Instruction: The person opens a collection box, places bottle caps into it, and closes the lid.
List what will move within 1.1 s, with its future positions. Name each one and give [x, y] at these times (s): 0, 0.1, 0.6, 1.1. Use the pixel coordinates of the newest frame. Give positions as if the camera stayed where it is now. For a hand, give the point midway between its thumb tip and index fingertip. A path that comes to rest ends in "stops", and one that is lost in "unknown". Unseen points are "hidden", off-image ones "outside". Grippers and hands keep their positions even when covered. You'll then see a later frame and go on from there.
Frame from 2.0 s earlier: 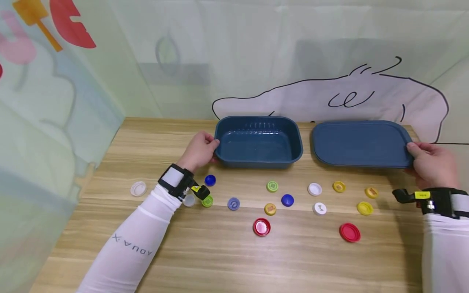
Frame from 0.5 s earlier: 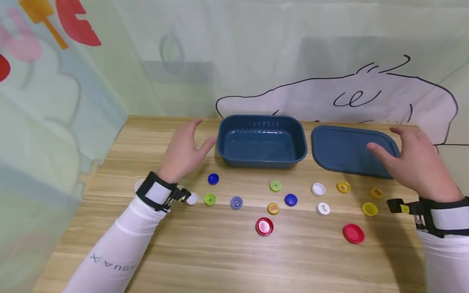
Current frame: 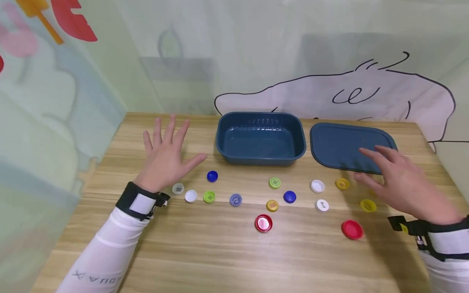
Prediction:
golden yellow printed bottle cap: [374, 190] [374, 190] [375, 189] [359, 165]
right hand: [361, 163] [367, 173] [372, 191] [360, 170]

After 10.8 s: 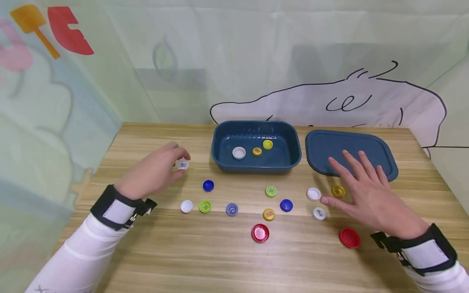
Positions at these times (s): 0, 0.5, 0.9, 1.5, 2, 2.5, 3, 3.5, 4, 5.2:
white bottle cap with printed code: [182, 164] [241, 146] [257, 153] [256, 159] stops
golden yellow bottle cap: [338, 191] [338, 191] [338, 191] [338, 191] [338, 191] [339, 190] [339, 181] [296, 145] [269, 156] [269, 157]
left hand: [193, 167] [250, 148] [266, 153] [240, 145] [196, 158] [184, 171] [184, 174] unknown

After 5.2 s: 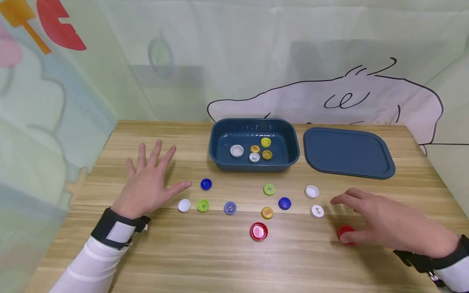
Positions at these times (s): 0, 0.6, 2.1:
large red bottle cap: [346, 234] [347, 233] [251, 126]
right hand: [338, 221] [343, 236] [254, 132]

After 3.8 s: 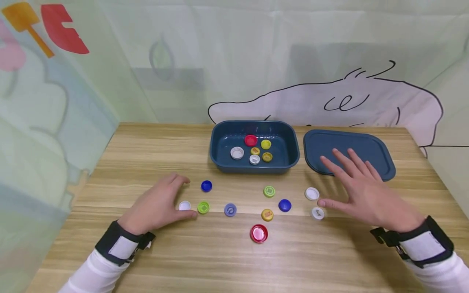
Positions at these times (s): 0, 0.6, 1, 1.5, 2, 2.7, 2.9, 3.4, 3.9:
plain white bottle cap: [185, 207] [184, 205] [182, 193] [203, 149] [231, 131] [231, 138] stops
left hand: [198, 197] [197, 206] [194, 195] [214, 152] [238, 132] [242, 131] [236, 138] [217, 187] [216, 209]

